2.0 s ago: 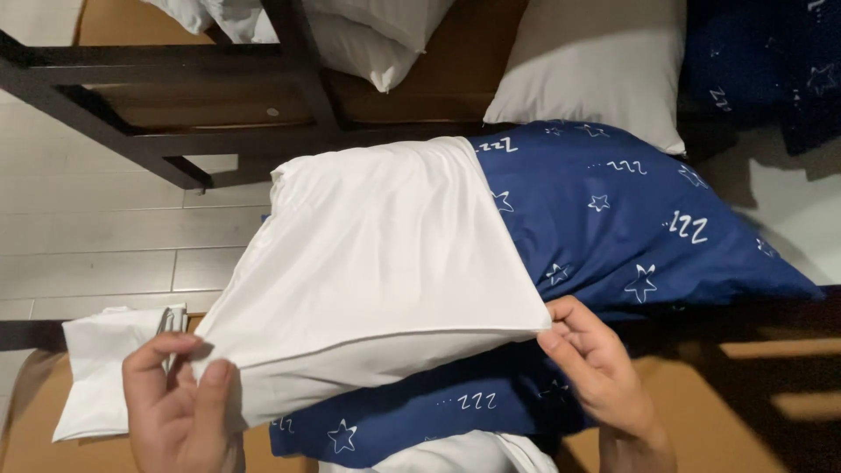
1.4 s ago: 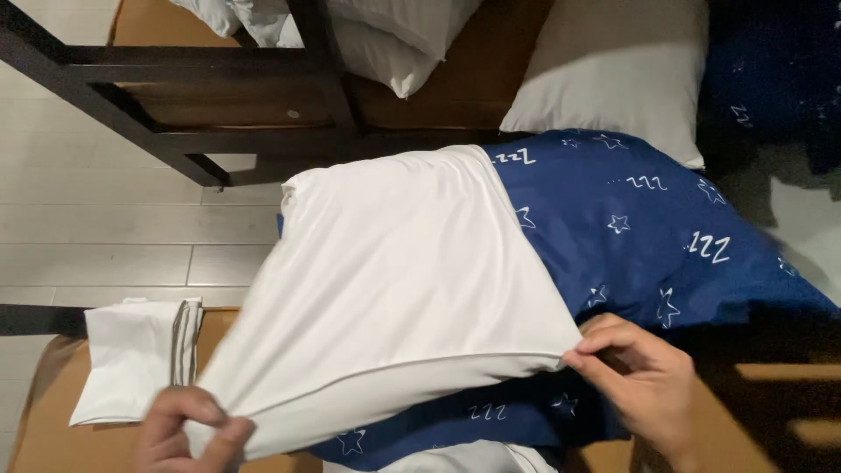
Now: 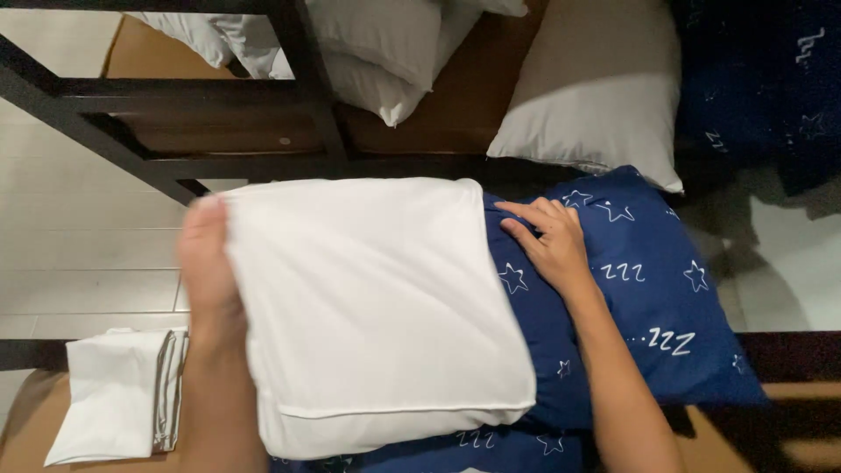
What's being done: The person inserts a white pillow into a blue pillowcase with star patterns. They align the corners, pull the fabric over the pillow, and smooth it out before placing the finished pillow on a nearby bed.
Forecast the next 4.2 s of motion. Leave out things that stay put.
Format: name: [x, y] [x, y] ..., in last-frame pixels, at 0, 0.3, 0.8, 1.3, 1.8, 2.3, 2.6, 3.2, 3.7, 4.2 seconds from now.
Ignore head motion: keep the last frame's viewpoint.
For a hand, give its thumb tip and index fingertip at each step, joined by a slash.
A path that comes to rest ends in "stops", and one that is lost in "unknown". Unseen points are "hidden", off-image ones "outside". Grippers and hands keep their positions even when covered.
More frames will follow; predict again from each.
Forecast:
white pillowcase: [374, 313] [385, 318] [385, 298] [364, 295] [376, 285] [370, 159] [397, 241] [379, 273] [346, 290] [376, 280]
blue star-patterned pillow: [559, 302] [546, 300] [549, 285] [541, 287] [528, 285] [578, 145] [562, 246] [560, 280] [548, 286] [546, 293]
left hand: [233, 206]/[248, 216] [249, 305]/[262, 277] [211, 400]/[201, 377] [108, 382]/[108, 385] [189, 311]/[174, 310] [287, 256]/[245, 188] [302, 233]/[284, 208] [201, 301]/[226, 277] [150, 307]/[148, 275] [256, 279]/[265, 267]
right hand: [502, 222]/[497, 204] [499, 220]/[496, 206] [500, 193]/[498, 185] [510, 202]/[510, 189] [513, 199]/[514, 187] [578, 212]/[576, 218] [501, 331]/[500, 324] [512, 302]/[521, 256] [527, 365]/[521, 321] [521, 288]/[534, 231]

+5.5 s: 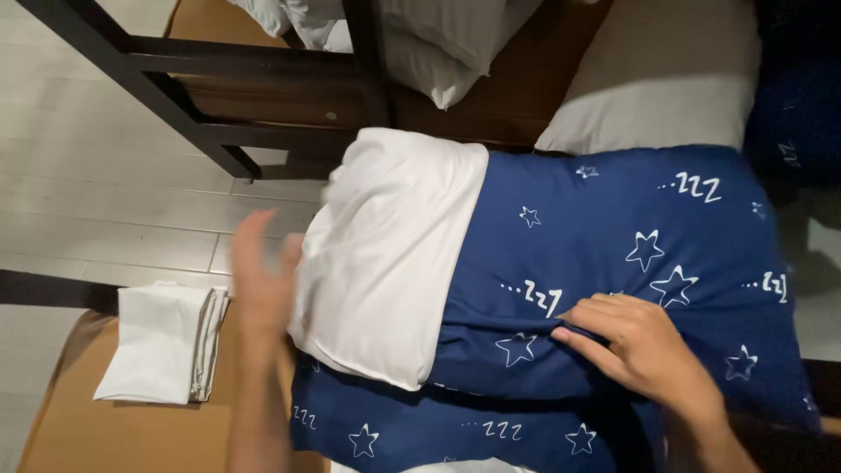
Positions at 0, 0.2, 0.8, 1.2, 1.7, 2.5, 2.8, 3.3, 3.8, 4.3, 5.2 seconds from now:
white pillowcase: [388, 256] [373, 244] [377, 262] [420, 242] [361, 262] [391, 265] [418, 201] [420, 222] [337, 274] [352, 271] [340, 281]
blue star-patterned pillow: [572, 269] [549, 267] [549, 267] [515, 280] [528, 285] [540, 287] [544, 228] [604, 227] [611, 254] [603, 253] [584, 276]
left hand: [299, 244]/[274, 214] [446, 286]/[416, 224] [423, 305]/[398, 255] [333, 237]/[324, 238] [168, 222]/[170, 222] [243, 315]/[240, 313] [256, 259]/[251, 247] [269, 245]/[319, 194] [158, 332]/[145, 301] [133, 343]/[151, 298] [87, 330]/[107, 302]
right hand: [559, 338]/[567, 327] [554, 298]/[546, 277] [477, 196]/[483, 177] [500, 186]/[507, 170] [493, 196]/[497, 176] [496, 192]/[505, 172] [562, 123]/[582, 106] [551, 278]/[533, 286] [541, 345]/[534, 330] [517, 313]/[534, 271] [529, 349]/[538, 334]

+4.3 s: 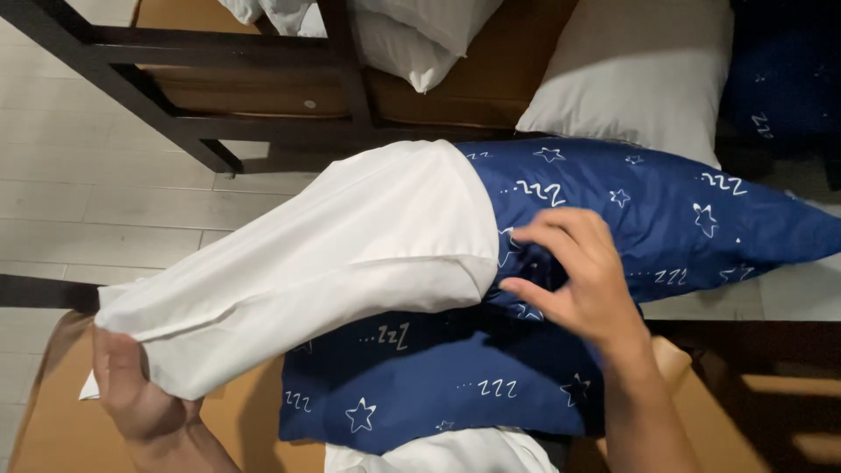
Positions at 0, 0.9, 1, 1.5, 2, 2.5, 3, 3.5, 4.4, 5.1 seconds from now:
white pillowcase: [335, 256] [325, 267] [325, 268] [351, 270] [353, 273] [380, 283] [343, 264] [372, 281] stops
blue star-patterned pillow: [578, 221] [566, 247] [566, 248] [550, 245] [550, 245] [559, 250] [565, 246] stops
left hand: [108, 340]/[126, 294] [63, 330]/[83, 301] [85, 323]/[90, 308] [455, 306]/[425, 242] [425, 316]/[400, 260] [297, 204]/[297, 232] [123, 175]/[135, 177] [234, 221]/[238, 238] [187, 290]/[195, 261] [202, 326]/[175, 288]
right hand: [499, 288]/[515, 244] [516, 323]/[524, 308] [511, 336]/[517, 318] [487, 308]/[487, 295] [436, 195]/[428, 182] [442, 200]/[437, 167] [447, 209]/[438, 202] [456, 210]/[457, 202] [454, 204]/[451, 198] [467, 194]/[462, 188]

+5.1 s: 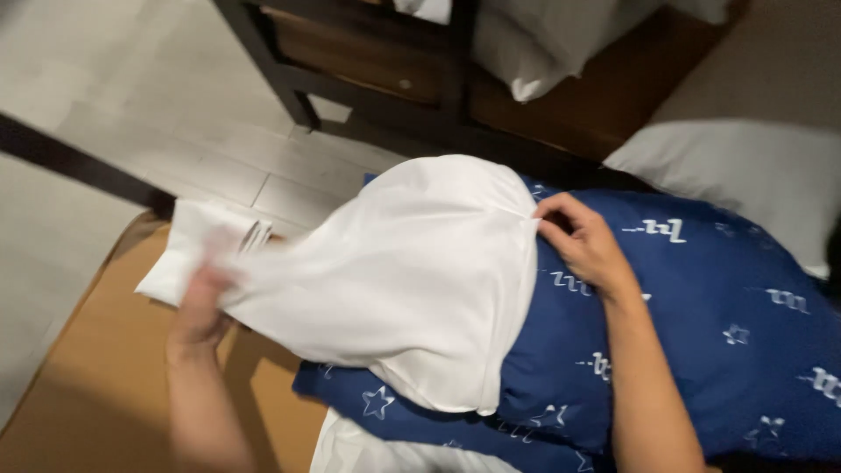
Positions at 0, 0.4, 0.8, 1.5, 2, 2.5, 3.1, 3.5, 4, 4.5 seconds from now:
white pillowcase: [414, 282] [414, 284] [422, 287] [408, 287] [481, 143] [418, 212] [419, 217] [429, 209] [439, 219] [460, 210]
blue star-patterned pillow: [644, 322] [644, 322] [644, 322] [644, 322] [806, 132] [726, 323] [751, 303] outside outside outside
left hand: [246, 277]/[231, 234] [210, 291]/[201, 266] [323, 261]/[306, 243] [430, 217]/[405, 193] [379, 89]/[364, 72] [383, 253]/[389, 207] [489, 238]/[479, 199] [495, 247]/[481, 227] [504, 245]/[501, 226] [495, 236]/[492, 230]
right hand: [536, 224]/[534, 217] [551, 224]/[547, 212] [533, 224]/[534, 215] [539, 189]/[553, 179] outside [593, 363]/[602, 358] [785, 335]/[830, 301] outside [825, 136]/outside [614, 231]/[618, 232]

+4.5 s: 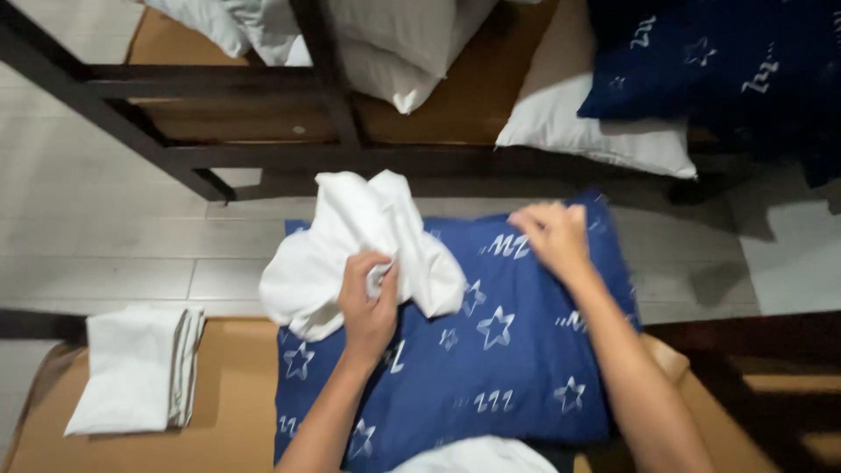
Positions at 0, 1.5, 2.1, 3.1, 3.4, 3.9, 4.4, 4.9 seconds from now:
white pillowcase: [357, 250] [449, 235] [444, 242] [417, 234] [427, 241] [426, 237] [423, 240] [411, 243]
left hand: [397, 262]/[391, 258] [397, 229]/[406, 232] [403, 219]/[417, 210] [399, 240]/[391, 226] [399, 233]/[408, 216] [420, 254]/[429, 226] [414, 253]/[414, 223] [406, 235]/[390, 207]
right hand: [510, 221]/[515, 221] [509, 197]/[537, 172] [511, 199]/[500, 207] [475, 253]/[456, 223] [479, 241]/[487, 227] [470, 249]/[493, 241] [440, 256]/[456, 220] [433, 280]/[433, 237]

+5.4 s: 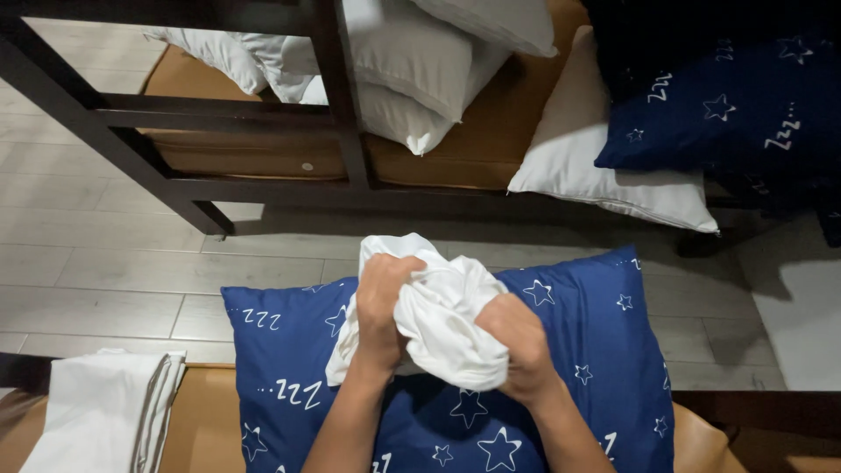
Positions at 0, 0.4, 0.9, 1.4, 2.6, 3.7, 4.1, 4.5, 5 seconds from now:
white pillowcase: [434, 313] [430, 317] [438, 308] [455, 314] [430, 276] [485, 353] [486, 355] [456, 404] [493, 440]
left hand: [433, 287]/[429, 269] [416, 286]/[408, 302] [452, 300]/[441, 270] [466, 361]/[444, 344] [321, 237]/[332, 226] [325, 346]/[306, 307] [368, 312]/[364, 305] [186, 414]/[178, 419] [408, 415]/[401, 390]
right hand: [458, 341]/[470, 338] [460, 329]/[478, 335] [468, 316]/[484, 301] [481, 324]/[483, 283] [680, 261]/[641, 256] [667, 369]/[677, 357] [641, 363]/[656, 348] [738, 407]/[740, 390] [594, 378]/[596, 343]

